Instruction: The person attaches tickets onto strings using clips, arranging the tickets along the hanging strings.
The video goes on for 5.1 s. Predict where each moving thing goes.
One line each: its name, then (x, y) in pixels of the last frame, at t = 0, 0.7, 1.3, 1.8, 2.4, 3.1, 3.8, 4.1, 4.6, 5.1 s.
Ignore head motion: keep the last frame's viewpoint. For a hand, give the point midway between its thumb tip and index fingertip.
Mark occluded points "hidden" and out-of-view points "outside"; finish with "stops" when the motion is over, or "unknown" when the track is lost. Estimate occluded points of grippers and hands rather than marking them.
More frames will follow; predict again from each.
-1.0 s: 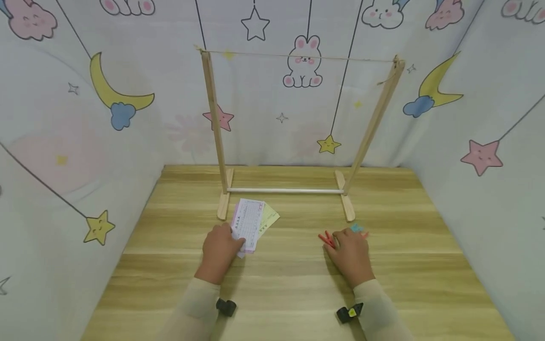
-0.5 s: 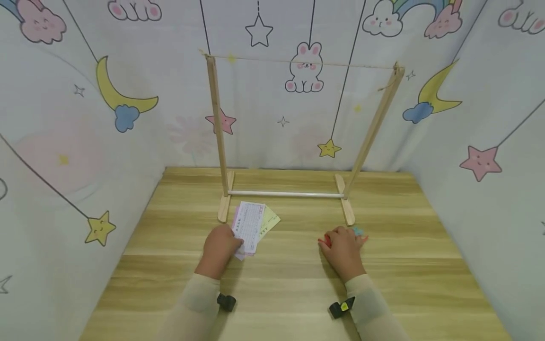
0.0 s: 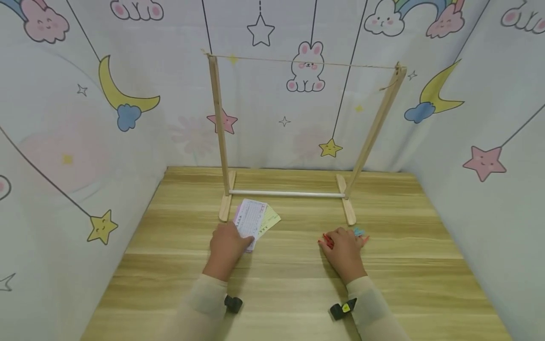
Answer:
white printed ticket: (250, 223) (251, 221) (252, 220) (253, 217) (254, 218) (258, 206) (247, 153) (241, 129) (241, 109) (241, 107)
red clip: (329, 241) (327, 240) (327, 240) (321, 236) (320, 238) (316, 231) (325, 165) (315, 128) (281, 70) (250, 49)
left hand: (239, 235) (237, 231) (238, 229) (236, 225) (237, 226) (239, 217) (231, 168) (230, 145) (231, 128) (231, 125)
right hand: (317, 237) (315, 237) (315, 237) (311, 234) (309, 235) (312, 225) (325, 164) (317, 127) (281, 69) (249, 46)

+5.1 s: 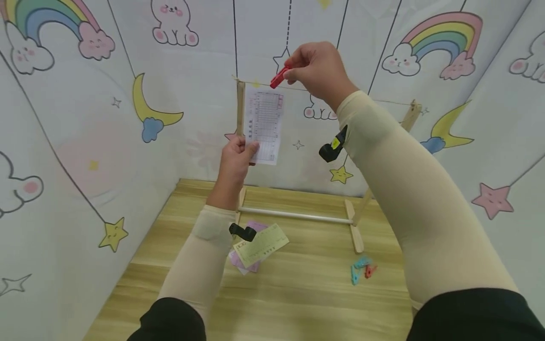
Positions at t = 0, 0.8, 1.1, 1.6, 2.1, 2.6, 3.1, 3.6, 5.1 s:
white printed ticket: (264, 127) (265, 124) (263, 122) (262, 121) (262, 122) (262, 121) (269, 117) stops
red clip: (280, 77) (271, 80) (269, 82) (267, 83) stops
left hand: (252, 143) (252, 142) (251, 141) (249, 139) (249, 139) (249, 140) (248, 141) (244, 154) (251, 238)
right hand: (279, 73) (270, 75) (268, 76) (264, 80) (261, 79) (261, 75) (269, 75) (306, 69) (362, 250)

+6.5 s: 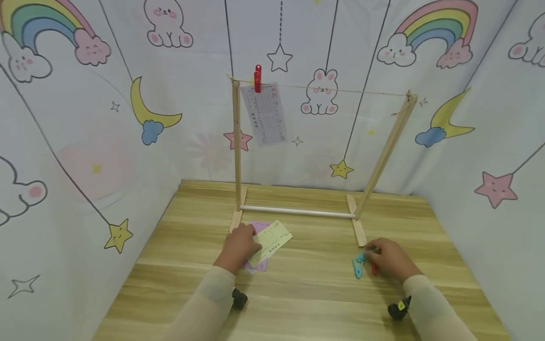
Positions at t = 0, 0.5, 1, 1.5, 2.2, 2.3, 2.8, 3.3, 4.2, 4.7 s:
blue clip: (363, 257) (361, 255) (355, 249) (356, 248) (354, 243) (354, 243) (352, 246) (350, 249) (348, 253) (348, 257)
right hand: (356, 249) (357, 252) (355, 250) (355, 247) (353, 243) (353, 244) (351, 248) (348, 248) (345, 246) (346, 252)

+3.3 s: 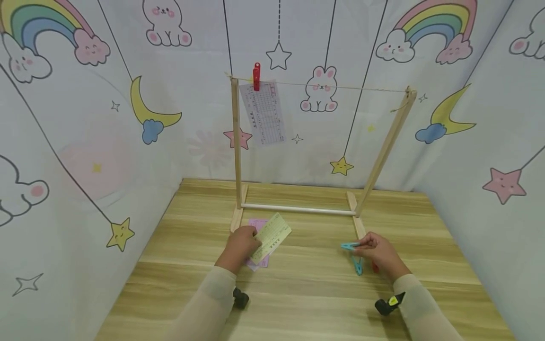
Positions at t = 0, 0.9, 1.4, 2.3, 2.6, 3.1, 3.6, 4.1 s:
yellow ticket: (270, 237) (270, 237) (270, 237) (270, 237) (270, 236) (270, 226) (278, 181) (291, 136)
blue clip: (350, 246) (349, 250) (348, 254) (348, 254) (346, 253) (353, 233) (360, 196) (364, 129)
left hand: (255, 241) (255, 241) (255, 241) (254, 240) (254, 240) (254, 229) (268, 190) (282, 147)
right hand: (349, 246) (346, 244) (347, 249) (347, 252) (346, 250) (352, 232) (361, 195) (363, 126)

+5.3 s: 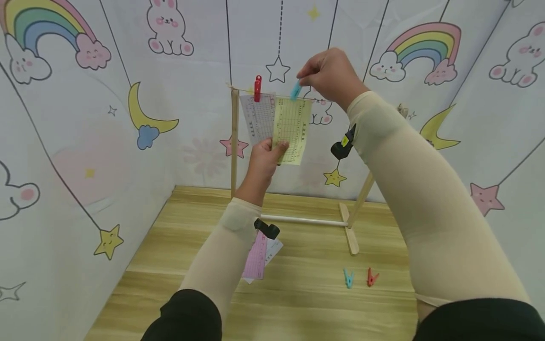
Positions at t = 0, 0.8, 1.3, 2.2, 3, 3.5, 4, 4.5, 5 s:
yellow ticket: (291, 131) (292, 131) (291, 133) (306, 123) stops
pink ticket: (256, 256) (256, 256) (256, 256) (256, 256) (256, 256) (259, 254) (262, 253) (264, 252) (263, 245)
left hand: (284, 142) (283, 141) (282, 141) (274, 166) (254, 227) (252, 233) (252, 236) (251, 237) (249, 232)
right hand: (294, 83) (289, 90) (289, 88) (330, 89) (353, 229) (347, 263) (346, 266) (350, 274) (342, 265)

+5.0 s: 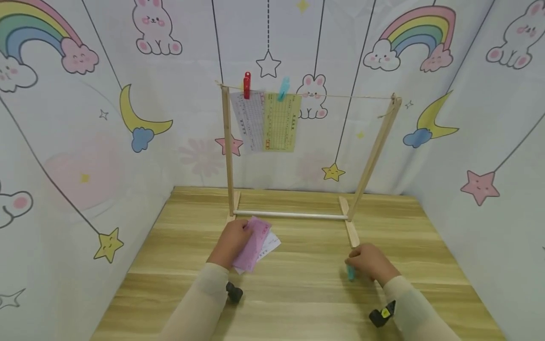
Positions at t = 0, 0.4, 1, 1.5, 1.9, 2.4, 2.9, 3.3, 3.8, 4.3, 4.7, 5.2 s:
pink ticket: (252, 244) (253, 238) (269, 206) (289, 156) (311, 137) (312, 131) (313, 130) (311, 132) (311, 132) (311, 133) (315, 127) (315, 127)
blue clip: (350, 271) (346, 268) (354, 224) (373, 148) (353, 106) (322, 83) (320, 85) (315, 90) (315, 91) stops
left hand: (248, 229) (248, 219) (259, 191) (276, 140) (295, 122) (296, 117) (296, 116) (295, 116) (294, 115) (293, 119) (274, 146) (248, 226)
right hand: (341, 259) (339, 255) (350, 218) (370, 146) (350, 101) (320, 76) (318, 79) (313, 85) (312, 87) (315, 87) (354, 76) (390, 191)

